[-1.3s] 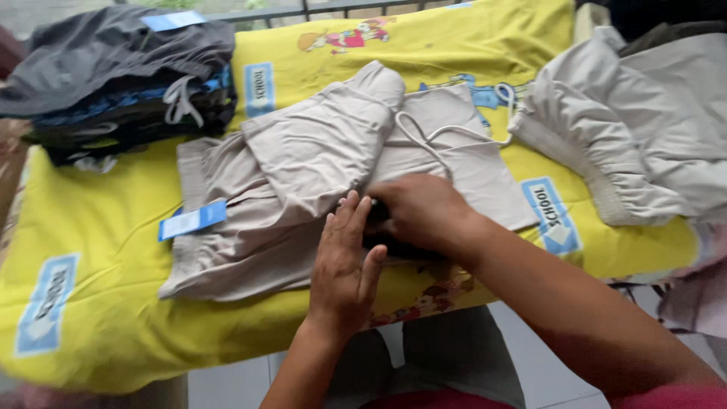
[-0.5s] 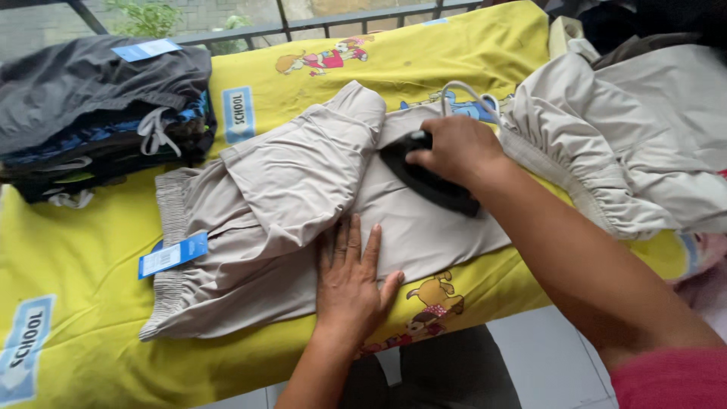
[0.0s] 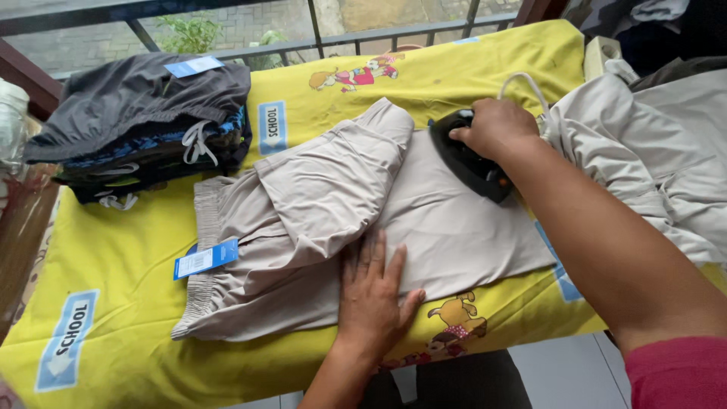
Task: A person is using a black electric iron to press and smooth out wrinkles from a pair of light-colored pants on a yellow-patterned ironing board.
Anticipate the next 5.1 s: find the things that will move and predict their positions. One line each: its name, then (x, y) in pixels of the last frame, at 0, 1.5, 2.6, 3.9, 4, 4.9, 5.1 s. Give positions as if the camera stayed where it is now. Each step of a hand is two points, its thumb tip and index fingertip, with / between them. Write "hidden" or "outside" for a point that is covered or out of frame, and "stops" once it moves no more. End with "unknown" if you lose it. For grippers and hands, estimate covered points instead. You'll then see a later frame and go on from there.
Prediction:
black electric iron: (470, 157) (442, 187) (377, 185) (277, 174) (279, 174) (444, 167) (457, 163)
light beige shorts with blue tag: (346, 222) (346, 243) (348, 245) (330, 235) (330, 235) (357, 241) (359, 242)
left hand: (422, 293)/(404, 246) (403, 367)/(394, 346) (270, 176)/(258, 167) (184, 135)/(186, 128) (201, 133)/(203, 126) (318, 202)/(310, 169) (319, 204)/(311, 171)
right hand: (450, 132)/(477, 126) (420, 160)/(446, 160) (354, 178)/(368, 161) (247, 168)/(264, 151) (246, 169)/(265, 153) (417, 146)/(443, 138) (438, 141)/(466, 134)

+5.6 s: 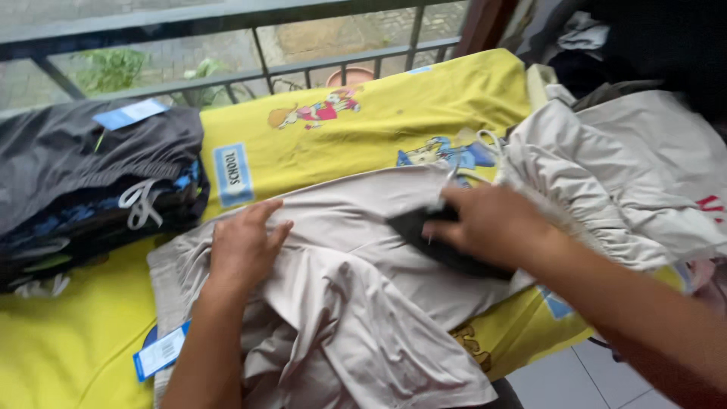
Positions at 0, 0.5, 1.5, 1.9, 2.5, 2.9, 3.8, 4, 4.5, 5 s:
black electric iron: (450, 241) (466, 267) (445, 167) (454, 160) (454, 160) (454, 160) (459, 222) (464, 207) (450, 184) (443, 183)
light beige shorts with blue tag: (335, 278) (305, 271) (355, 272) (337, 278) (345, 281) (351, 279) (356, 277) stops
left hand: (287, 225)/(283, 202) (435, 162)/(426, 166) (330, 152)/(321, 146) (224, 354)/(170, 390) (186, 371)/(150, 377) (334, 184)/(328, 172) (404, 157)/(394, 157) (398, 144)/(390, 154) stops
right hand: (427, 232)/(452, 215) (455, 259)/(481, 248) (432, 146)/(451, 110) (493, 253)/(518, 243) (499, 257)/(521, 244) (416, 229)/(417, 212) (441, 195)/(439, 176) (454, 176)/(461, 160) (440, 148)/(449, 138) (430, 154)/(440, 140)

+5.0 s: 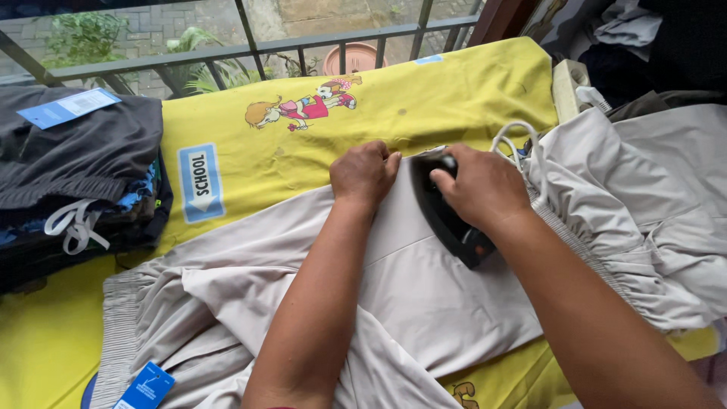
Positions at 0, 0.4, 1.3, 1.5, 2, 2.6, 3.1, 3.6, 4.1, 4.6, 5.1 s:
black electric iron: (450, 207) (452, 201) (394, 221) (372, 210) (459, 145) (482, 139) stops
light beige shorts with blue tag: (346, 290) (344, 292) (324, 308) (326, 311) (345, 294) (341, 301) (344, 297) (341, 287) (343, 280) (338, 286) (327, 296)
left hand: (400, 155)/(387, 162) (400, 156)/(387, 162) (302, 191)/(293, 201) (273, 218)/(263, 222) (144, 274)/(152, 240) (192, 279)/(136, 243) (190, 282)/(138, 247) (192, 286)/(141, 247) (192, 290)/(139, 249) (198, 289)/(139, 251) (311, 354)/(301, 298)
right hand: (437, 171)/(449, 152) (437, 159)/(452, 146) (371, 206)/(364, 179) (346, 198)/(339, 172) (435, 115)/(459, 110) outside/(338, 402) outside (398, 233)/(399, 237) (435, 172)/(447, 139) (421, 330)/(422, 278) (475, 348)/(466, 290)

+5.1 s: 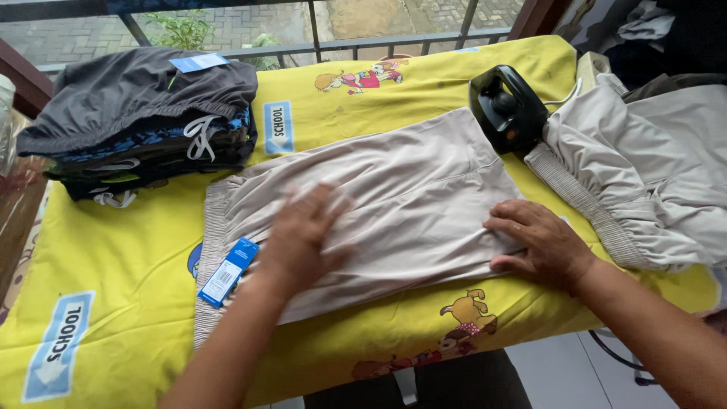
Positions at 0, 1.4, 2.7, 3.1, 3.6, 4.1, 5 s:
black electric iron: (508, 109) (508, 109) (497, 111) (502, 145) (481, 195) (504, 222) (462, 151)
light beige shorts with blue tag: (369, 216) (364, 229) (369, 230) (373, 233) (355, 232) (350, 231) (364, 235)
left hand: (354, 252)/(352, 202) (419, 213)/(390, 168) (499, 268)/(498, 227) (455, 217)/(448, 180) (476, 241)/(456, 196) (471, 278)/(462, 267) (474, 274)/(453, 219)
right hand: (488, 268)/(484, 223) (416, 165)/(427, 135) (503, 89)/(513, 77) (488, 110)/(507, 95) (470, 165)/(491, 151) (496, 211)/(509, 185) (445, 117)/(476, 116)

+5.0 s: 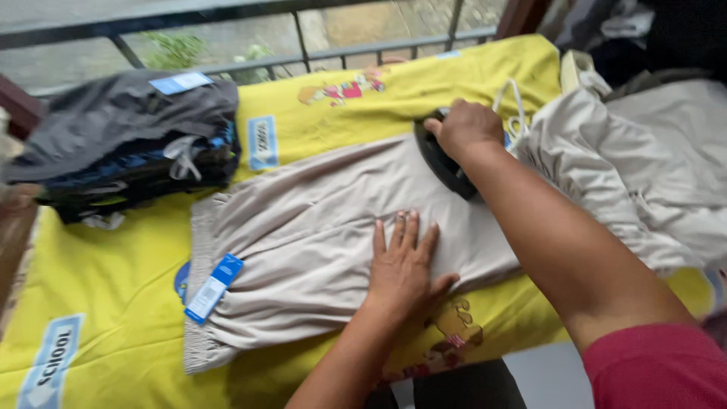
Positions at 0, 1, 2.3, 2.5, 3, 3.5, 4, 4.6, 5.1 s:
black electric iron: (448, 153) (356, 171) (251, 193) (290, 187) (338, 274) (249, 316) (364, 268) (408, 170) (489, 107)
light beige shorts with blue tag: (346, 244) (339, 235) (341, 234) (336, 236) (309, 242) (320, 246) (331, 234) (350, 229) (370, 224)
left hand: (458, 280)/(436, 225) (387, 244)/(316, 198) (355, 279)/(276, 242) (351, 277)/(278, 244) (208, 296)/(180, 272) (98, 351)/(107, 301) (246, 300)/(218, 265) (268, 244)/(255, 208) (251, 192)/(245, 174)
right hand: (426, 121)/(459, 117) (332, 154)/(357, 140) (226, 181)/(256, 159) (259, 173)/(293, 156) (324, 265)/(342, 242) (230, 315)/(246, 281) (344, 255)/(372, 230) (386, 156)/(416, 147) (472, 77)/(506, 76)

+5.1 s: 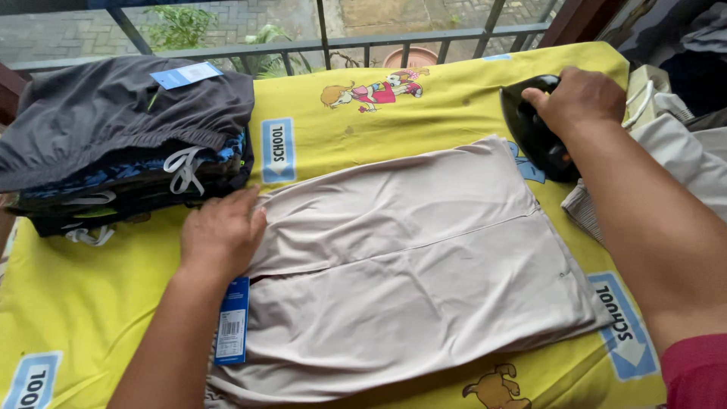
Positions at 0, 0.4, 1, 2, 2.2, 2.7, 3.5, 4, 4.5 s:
black electric iron: (541, 127) (559, 123) (559, 123) (559, 123) (559, 123) (539, 111) (481, 211) (518, 178) (420, 205)
light beige shorts with blue tag: (403, 267) (392, 272) (390, 134) (382, 269) (379, 266) (407, 276) (382, 270) (384, 266) (375, 270)
left hand: (262, 211)/(256, 187) (245, 220)/(245, 210) (169, 157)/(149, 141) (365, 327)/(326, 262) (367, 329)/(325, 261) (371, 320)/(326, 253) (326, 169)/(318, 171) (325, 182)/(317, 177) (318, 177)/(317, 174)
right hand: (523, 90)/(562, 92) (482, 157)/(472, 142) (657, 57)/(646, 43) (487, 266)/(493, 214) (484, 266)/(493, 217) (535, 101)/(563, 63) (456, 183)/(482, 163) (496, 150)/(531, 141) (404, 201)/(412, 172)

